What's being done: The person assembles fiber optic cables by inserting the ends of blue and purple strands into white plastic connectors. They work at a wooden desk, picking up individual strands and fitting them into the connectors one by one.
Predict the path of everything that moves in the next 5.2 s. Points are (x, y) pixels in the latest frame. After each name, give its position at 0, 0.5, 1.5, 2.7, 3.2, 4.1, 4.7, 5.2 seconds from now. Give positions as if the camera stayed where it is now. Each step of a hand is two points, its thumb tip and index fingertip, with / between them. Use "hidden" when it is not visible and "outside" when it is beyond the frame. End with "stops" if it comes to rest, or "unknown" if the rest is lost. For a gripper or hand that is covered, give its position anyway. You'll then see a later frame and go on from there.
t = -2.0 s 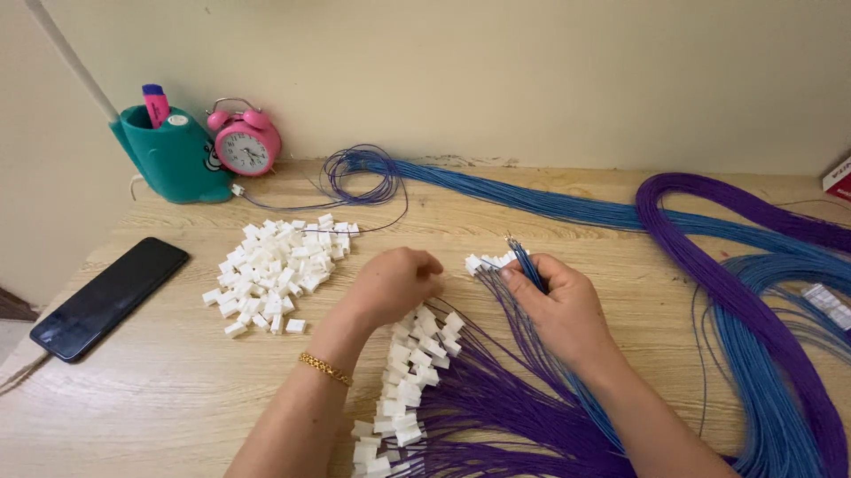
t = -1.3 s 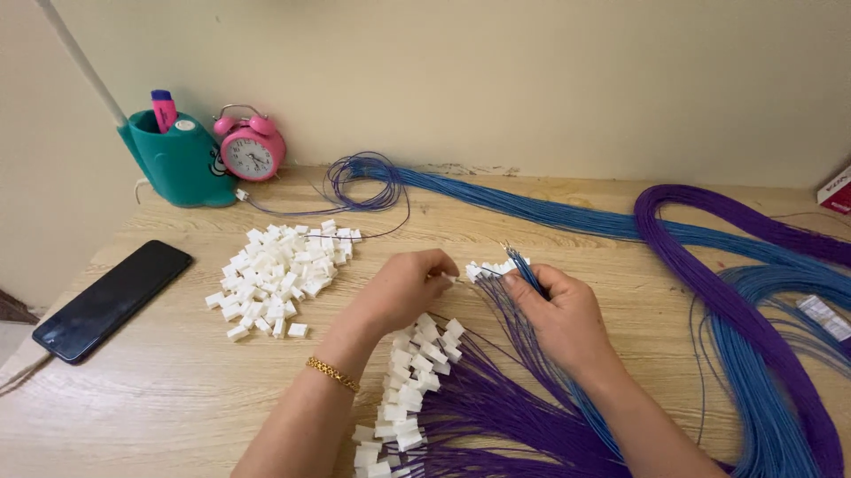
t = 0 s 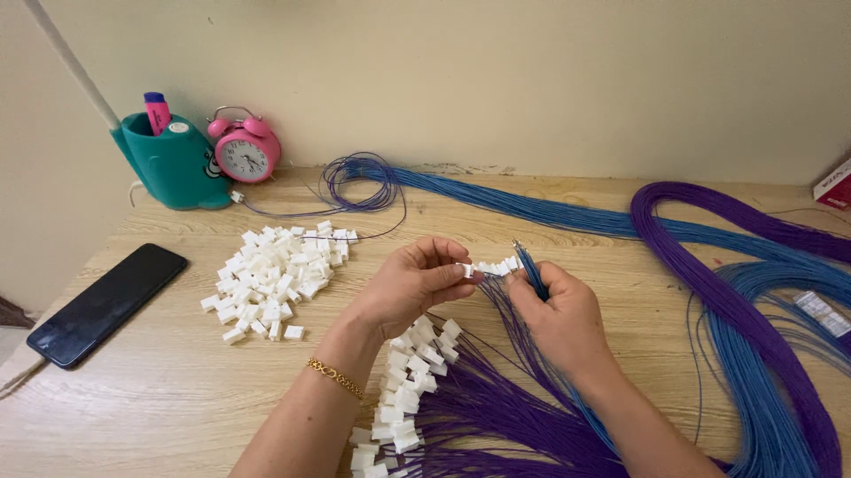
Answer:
small bundle of blue strands: (533, 274) (524, 281) (533, 277) (520, 276) (509, 275) (492, 275) (518, 271) (521, 271)
left hand: (466, 271)/(464, 256) (475, 281)/(470, 262) (467, 277)/(467, 258) (467, 282)/(465, 260) (436, 303)/(437, 276) (474, 278)/(472, 271) (474, 273)/(475, 268) (457, 256)/(469, 251)
right hand: (513, 280)/(514, 292) (504, 287)/(504, 297) (509, 286)/(509, 290) (504, 273)/(500, 275) (502, 285)/(491, 291) (496, 287)/(492, 298) (500, 280)/(501, 284) (504, 280)/(505, 286)

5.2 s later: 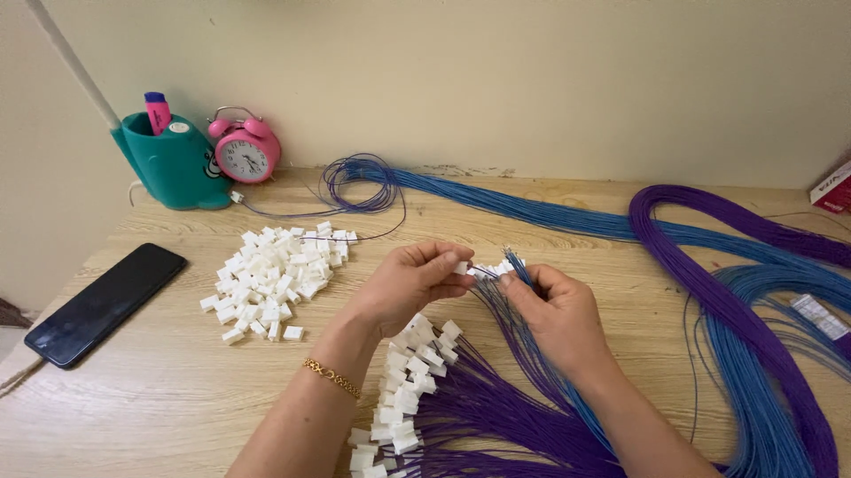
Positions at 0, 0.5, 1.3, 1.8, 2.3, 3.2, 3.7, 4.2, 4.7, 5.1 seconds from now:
small bundle of blue strands: (521, 272) (521, 273) (523, 276) (524, 279) (523, 281) (525, 278) (516, 272) (519, 261) (531, 256) (527, 258)
left hand: (457, 256)/(469, 252) (461, 272)/(465, 237) (468, 273)/(471, 241) (470, 274)/(473, 244) (469, 278)/(474, 247) (474, 280)/(478, 252) (465, 277)/(470, 260) (459, 265)/(465, 256) stops
right hand: (504, 281)/(504, 287) (502, 278)/(502, 284) (504, 283)/(504, 291) (500, 290)/(503, 293) (499, 289)/(499, 292) (503, 289)/(504, 288) (494, 279)/(496, 282) (497, 275)/(497, 278) (505, 261)/(506, 269) (502, 259)/(503, 271)

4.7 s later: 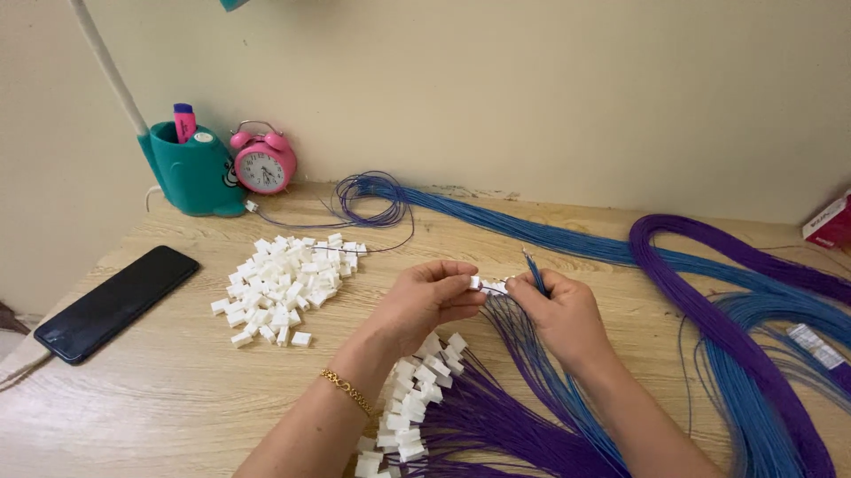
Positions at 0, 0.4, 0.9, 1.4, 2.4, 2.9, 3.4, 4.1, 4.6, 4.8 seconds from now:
small bundle of blue strands: (537, 278) (533, 279) (535, 285) (526, 288) (524, 290) (494, 297) (498, 285) (492, 297) (511, 296) (511, 298)
white connector on a purple strand: (475, 283) (478, 285) (482, 287) (488, 292) (491, 291) (467, 293) (466, 293) hidden hidden hidden
left hand: (469, 278)/(474, 272) (473, 282)/(477, 275) (477, 286)/(481, 275) (484, 296)/(485, 283) (488, 296)/(487, 282) (460, 307)/(465, 273) (471, 348)/(473, 339) (482, 299)/(481, 292) stops
right hand: (512, 281)/(513, 289) (509, 279)/(510, 291) (514, 287)/(516, 302) (509, 293)/(507, 304) (506, 288)/(505, 297) (485, 306)/(480, 317) (497, 287)/(488, 298) (496, 302)/(490, 313) (494, 300)/(496, 311) (488, 304)/(490, 309)

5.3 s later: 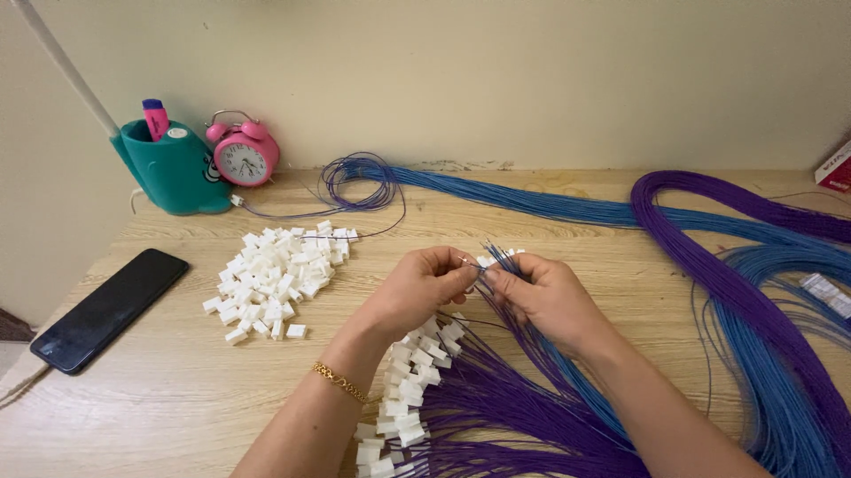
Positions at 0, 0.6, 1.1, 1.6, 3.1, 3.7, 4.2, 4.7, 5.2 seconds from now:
small bundle of blue strands: (508, 264) (507, 265) (516, 260) (522, 257) (516, 267) (514, 272) (482, 288) (485, 298) (528, 269)
white connector on a purple strand: hidden hidden hidden (475, 279) (471, 277) (473, 280) (450, 270) (458, 273) (462, 266)
left hand: (479, 275)/(478, 270) (480, 270)/(479, 271) (478, 272)/(477, 271) (475, 280)/(475, 271) (474, 282)/(470, 263) (479, 282)/(473, 262) (464, 283)/(466, 256) (438, 271)/(458, 255) (452, 271)/(464, 255)
right hand: (489, 271)/(490, 278) (486, 276)/(488, 271) (494, 274)/(499, 273) (504, 263)/(515, 290) (502, 277)/(508, 288) (495, 284)/(501, 284) (482, 301)/(473, 311) (483, 324)/(477, 312) (510, 295)/(502, 274)

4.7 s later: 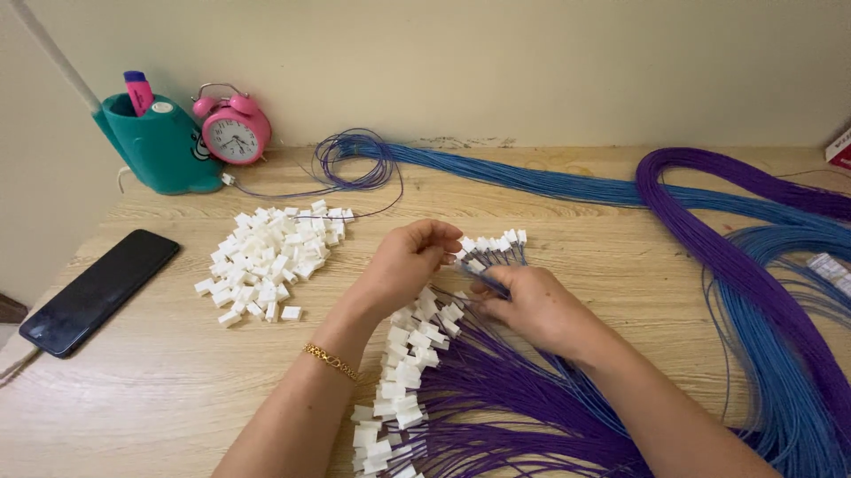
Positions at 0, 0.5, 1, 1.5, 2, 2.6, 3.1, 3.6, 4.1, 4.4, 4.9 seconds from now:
small bundle of blue strands: (487, 279) (532, 250) (480, 268) (526, 239) (611, 230) (530, 260) (543, 259) (553, 254) (548, 259) stops
bunch of white connectors with blue and purple strands: (491, 243) (486, 243) (493, 244) (530, 231) (640, 224) (617, 234) stops
left hand: (438, 251)/(459, 235) (452, 251)/(464, 235) (450, 263)/(447, 234) (474, 308)/(478, 299) (469, 303)/(472, 297) (506, 267)/(503, 256) (502, 266)/(501, 263) (486, 262)/(500, 248) (490, 264)/(501, 252) stops
right hand: (485, 306)/(478, 294) (513, 276)/(505, 255) (470, 276)/(470, 292) (515, 244)/(518, 258) (603, 237)/(600, 242) (524, 267)/(517, 284) (522, 266)/(523, 270) (532, 269)/(534, 271) (531, 274)/(531, 279) stops

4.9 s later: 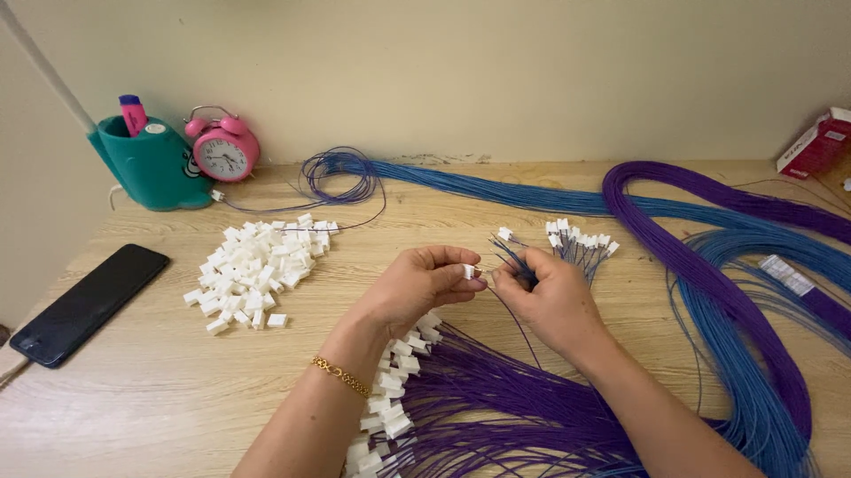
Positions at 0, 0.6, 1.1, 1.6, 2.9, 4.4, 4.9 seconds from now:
small bundle of blue strands: (521, 268) (516, 271) (515, 267) (516, 267) (535, 252) (501, 258) (511, 259)
left hand: (463, 271)/(476, 262) (471, 275)/(480, 264) (473, 274)/(482, 265) (476, 277)/(483, 257) (415, 314)/(417, 312) (482, 274)/(478, 258) (474, 265)/(475, 263)
right hand: (498, 278)/(503, 280) (497, 280)/(501, 283) (495, 274)/(505, 279) (501, 273)/(503, 278) (533, 261)/(541, 273) (502, 264)/(499, 274) (499, 269)/(499, 267)

